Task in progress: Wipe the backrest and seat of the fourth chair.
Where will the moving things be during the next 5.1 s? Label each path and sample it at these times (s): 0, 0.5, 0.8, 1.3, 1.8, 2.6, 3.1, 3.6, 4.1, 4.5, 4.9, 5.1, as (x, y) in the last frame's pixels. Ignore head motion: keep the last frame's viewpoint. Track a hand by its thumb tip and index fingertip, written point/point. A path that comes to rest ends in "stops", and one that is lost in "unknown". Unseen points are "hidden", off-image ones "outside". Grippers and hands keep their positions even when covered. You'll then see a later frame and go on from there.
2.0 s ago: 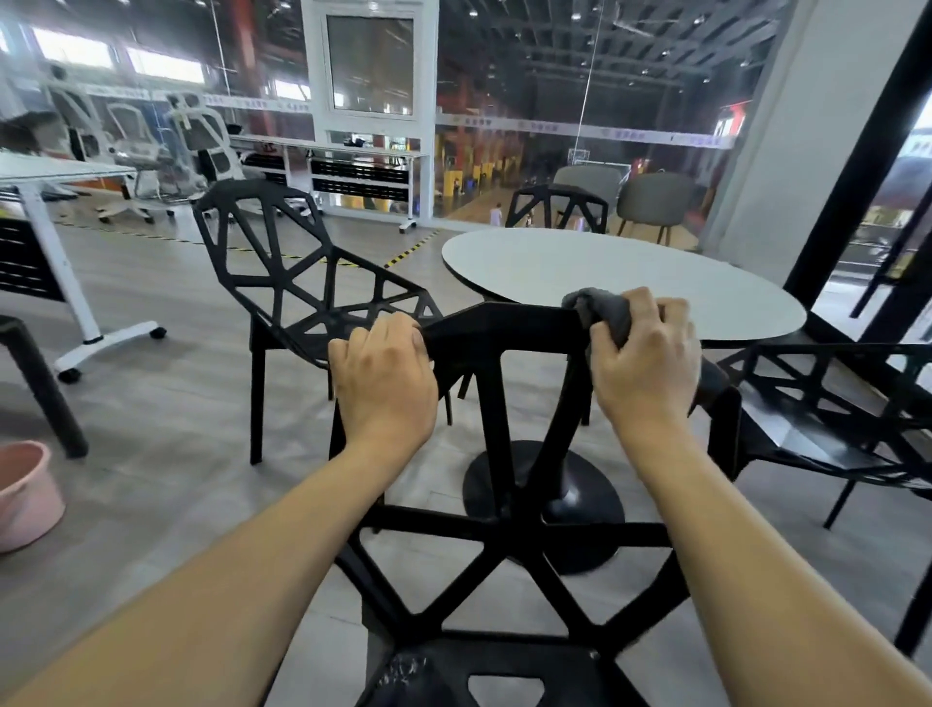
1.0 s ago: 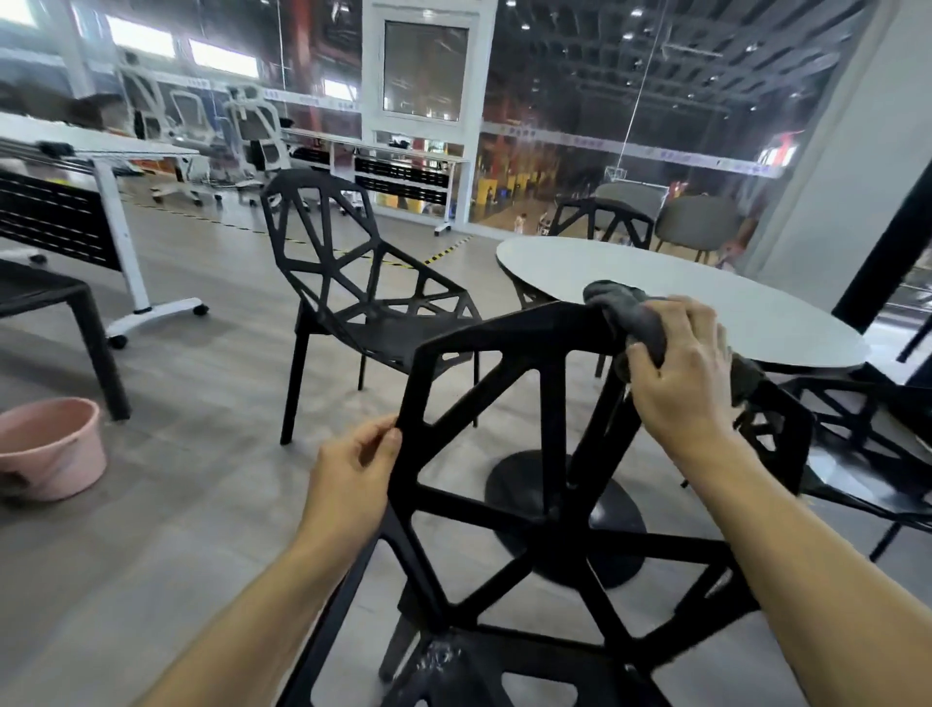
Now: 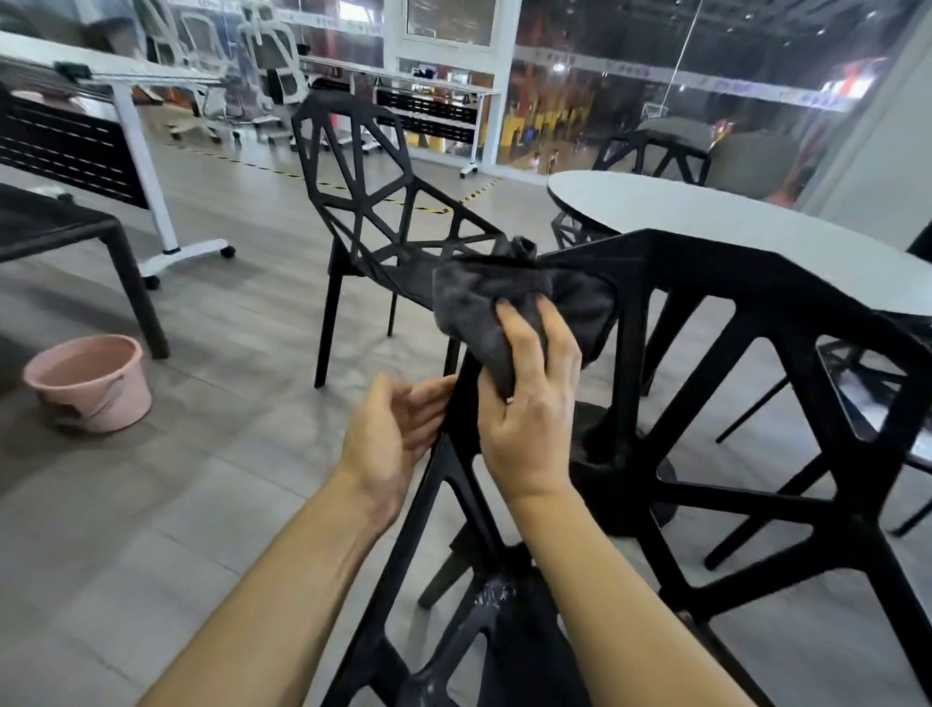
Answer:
dark gray and yellow cleaning cloth: (520, 306) (553, 276) (487, 356) (471, 424) (509, 430) (653, 371) (630, 500) (657, 262) (608, 440) (606, 414) (748, 297) (755, 335)
left hand: (408, 387)/(463, 380) (439, 378)/(479, 367) (430, 383)/(477, 390) (432, 378)/(485, 390) (439, 384)/(481, 377) (481, 416)/(489, 354) (537, 497)/(542, 442) (538, 504)/(541, 446) (552, 484)/(541, 445) (552, 483)/(539, 444) (547, 488)/(540, 451) (544, 488)/(539, 449)
right hand: (489, 357)/(504, 303) (547, 316)/(566, 266) (486, 395)/(495, 345) (474, 466)/(483, 422) (521, 479)/(537, 432) (644, 422)/(661, 363) (623, 540)/(601, 498) (661, 300)/(661, 251) (608, 449)/(583, 413) (614, 438)/(605, 392) (711, 339)/(724, 287) (700, 389)/(718, 326)

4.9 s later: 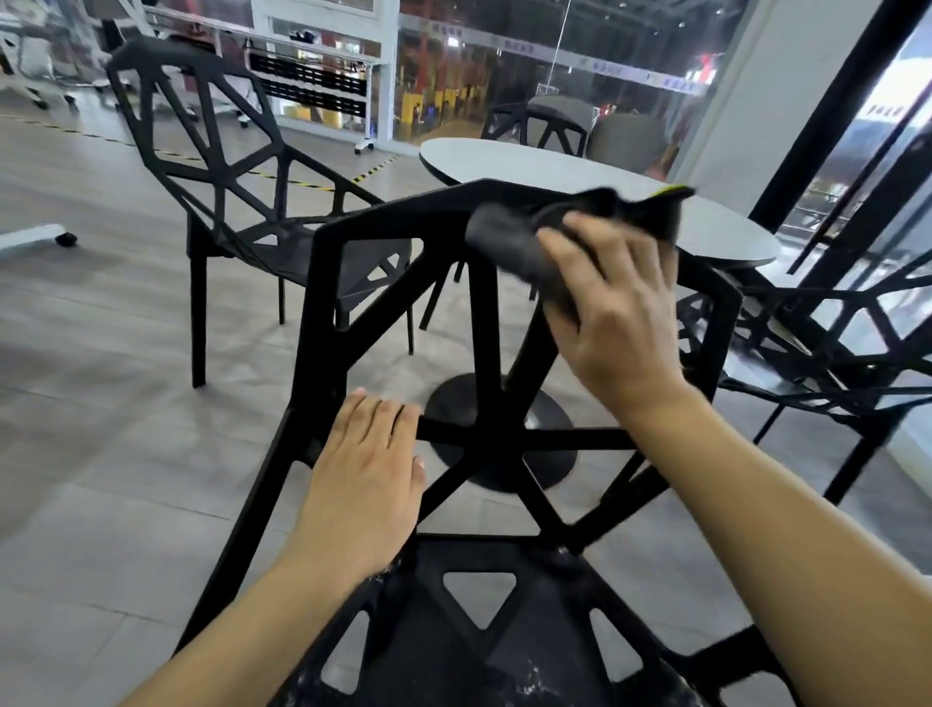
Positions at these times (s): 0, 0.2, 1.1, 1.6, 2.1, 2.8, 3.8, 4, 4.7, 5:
dark gray and yellow cleaning cloth: (577, 242) (593, 281) (507, 390) (513, 443) (513, 374) (468, 447) (301, 413) (273, 484) (451, 540) (461, 522)
left hand: (412, 454)/(407, 418) (410, 454)/(407, 416) (407, 463)/(403, 411) (409, 464)/(407, 410) (404, 465)/(406, 412) (243, 510)/(267, 511) (253, 537)/(286, 503) (255, 536)/(286, 537) (253, 534)/(270, 469) (296, 497)/(304, 440)
right hand: (549, 285)/(557, 233) (553, 338)/(562, 275) (510, 433)/(516, 371) (533, 458)/(517, 409) (509, 419)/(532, 355) (458, 480)/(468, 421) (320, 453)/(316, 396) (296, 525)/(270, 463) (427, 575)/(430, 529) (431, 533)/(437, 507)

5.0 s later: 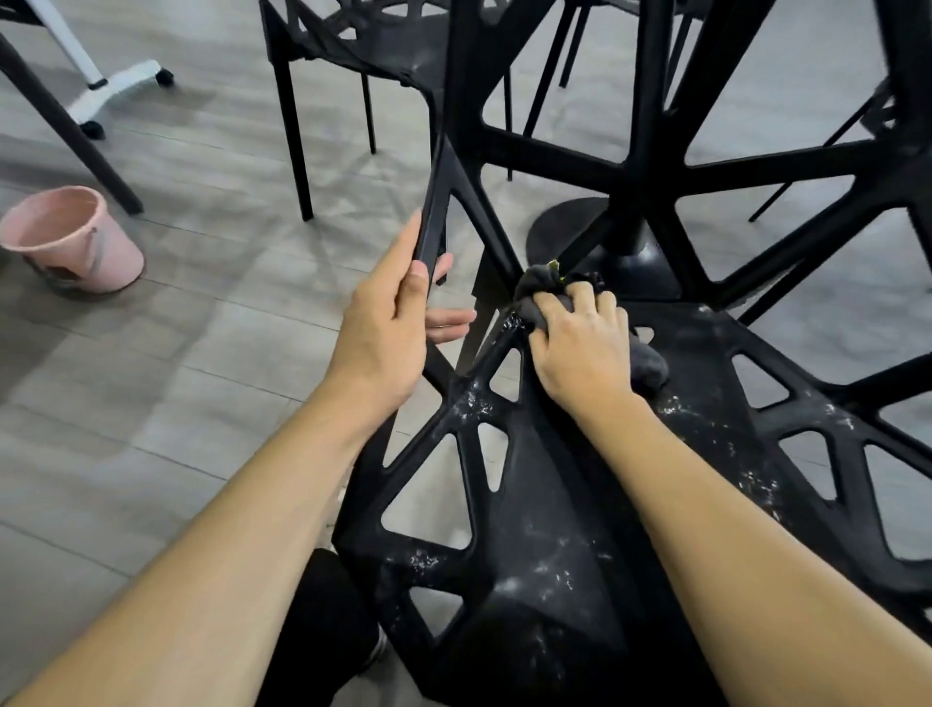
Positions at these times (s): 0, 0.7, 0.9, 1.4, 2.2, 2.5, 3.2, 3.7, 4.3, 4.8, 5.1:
dark gray and yellow cleaning cloth: (575, 321) (478, 356) (483, 355) (502, 361) (566, 314) (521, 369) (508, 403) (454, 242) (406, 434) (423, 355) (422, 445)
left hand: (412, 265)/(414, 209) (413, 266)/(419, 213) (413, 267)/(421, 216) (410, 263)/(420, 214) (409, 265)/(416, 214) (408, 263)/(418, 215) (376, 412)/(386, 390) (359, 425)/(389, 399) (293, 326)/(331, 315) (305, 322)/(340, 320) (368, 331)/(387, 319)
right hand: (543, 329)/(549, 307) (469, 361)/(459, 352) (475, 349)/(469, 342) (481, 378)/(476, 344) (546, 315)/(554, 293) (503, 339)/(505, 327) (487, 357)/(504, 353) (458, 212)/(466, 182) (356, 461)/(367, 429) (366, 353)/(390, 331) (342, 432)/(368, 417)

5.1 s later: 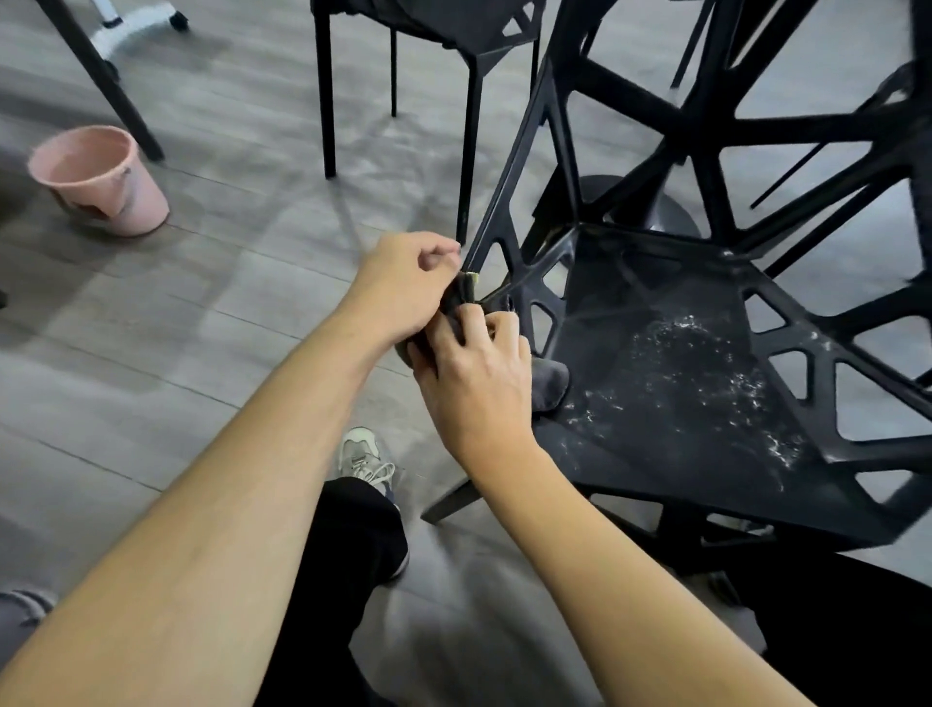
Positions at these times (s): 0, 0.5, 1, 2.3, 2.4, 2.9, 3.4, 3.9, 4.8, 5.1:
dark gray and yellow cleaning cloth: (492, 354) (527, 445) (465, 362) (618, 243) (615, 245) (560, 279) (545, 381) (717, 281) (672, 312) (572, 356)
left hand: (454, 255)/(466, 249) (463, 280)/(469, 262) (466, 280)/(475, 262) (472, 251)/(490, 247) (474, 250)/(492, 245) (473, 251)/(488, 246) (460, 267)/(467, 261) (544, 334)/(549, 292) (516, 334)/(534, 286) (515, 320)/(535, 287)
right hand: (427, 340)/(447, 330) (477, 441)/(495, 403) (445, 367)/(466, 341) (598, 236)/(602, 198) (596, 228)/(596, 205) (553, 272)/(560, 271) (515, 384)/(523, 364) (699, 285)/(718, 259) (645, 332)/(643, 313) (550, 390)/(544, 357)

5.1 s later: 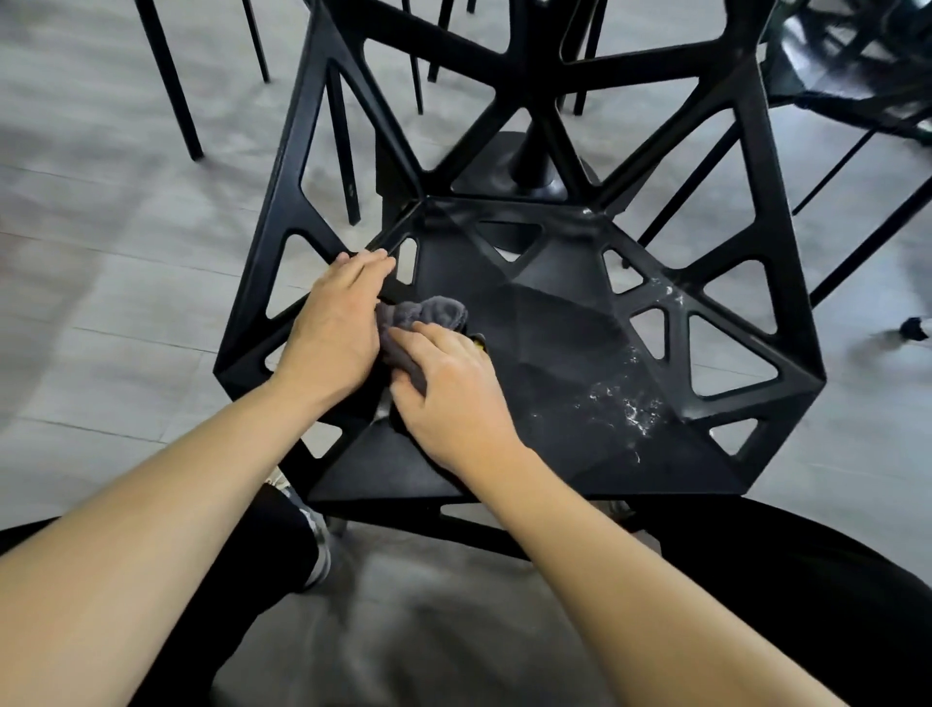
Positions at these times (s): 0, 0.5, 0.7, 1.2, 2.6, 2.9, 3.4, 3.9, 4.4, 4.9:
dark gray and yellow cleaning cloth: (425, 332) (459, 343) (406, 372) (505, 386) (587, 431) (588, 323) (554, 246) (604, 216) (579, 243) (446, 205)
left hand: (360, 301)/(383, 261) (361, 313)/(391, 279) (350, 305)/(389, 273) (411, 347)/(409, 303) (461, 372)/(476, 331) (465, 375)/(467, 348) (501, 304)/(476, 266) (498, 304)/(476, 262) (484, 306)/(468, 264) (450, 301)/(447, 291)
right hand: (403, 374)/(399, 337) (437, 377)/(436, 351) (364, 412)/(373, 372) (482, 424)/(487, 393) (578, 470)/(565, 430) (567, 337)/(564, 315) (533, 282)/(539, 260) (578, 227)/(584, 217) (565, 212)/(572, 218) (433, 205)/(432, 197)

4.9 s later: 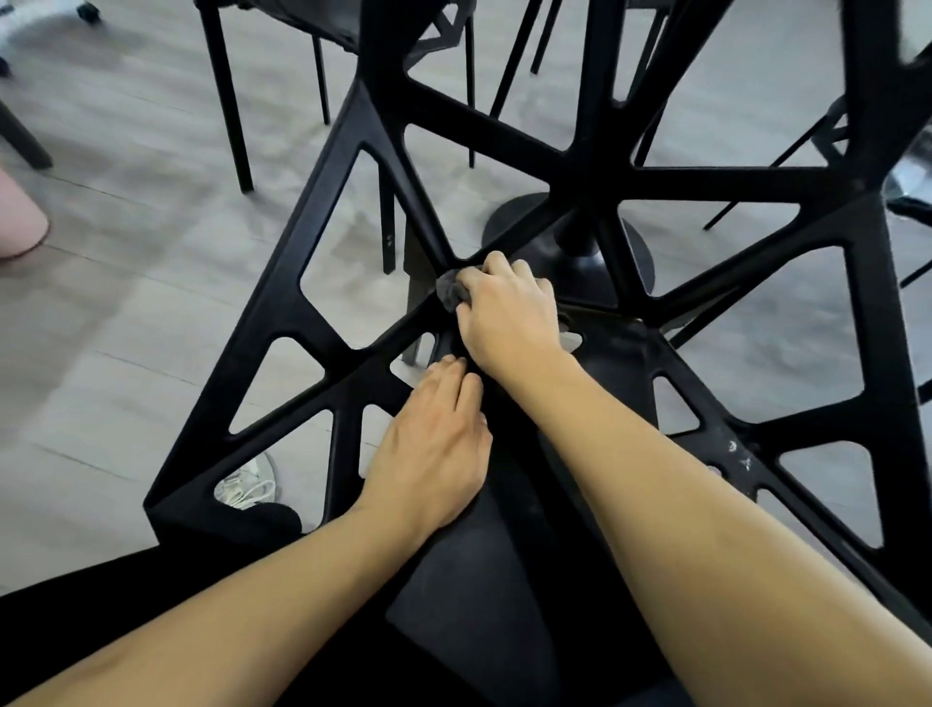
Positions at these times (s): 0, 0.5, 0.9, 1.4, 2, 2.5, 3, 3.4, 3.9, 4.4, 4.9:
dark gray and yellow cleaning cloth: (481, 296) (648, 341) (637, 364) (622, 378) (548, 447) (659, 342) outside (890, 86) outside outside (900, 105)
left hand: (470, 414)/(469, 398) (472, 419)/(472, 381) (473, 420)/(473, 377) (422, 380)/(478, 359) (448, 390)/(485, 365) (520, 429)/(505, 381) (581, 354)/(565, 313) (582, 349)/(565, 311) (670, 30)/(620, 28) (660, 94)/(595, 83) (665, 87)/(590, 83)
right hand: (466, 296)/(466, 285) (625, 366)/(635, 347) (626, 335)/(632, 329) (607, 367)/(601, 362) (529, 472)/(533, 445) (637, 338)/(634, 331) outside (833, 132)/outside outside (821, 40)/outside (876, 145)/(903, 76)

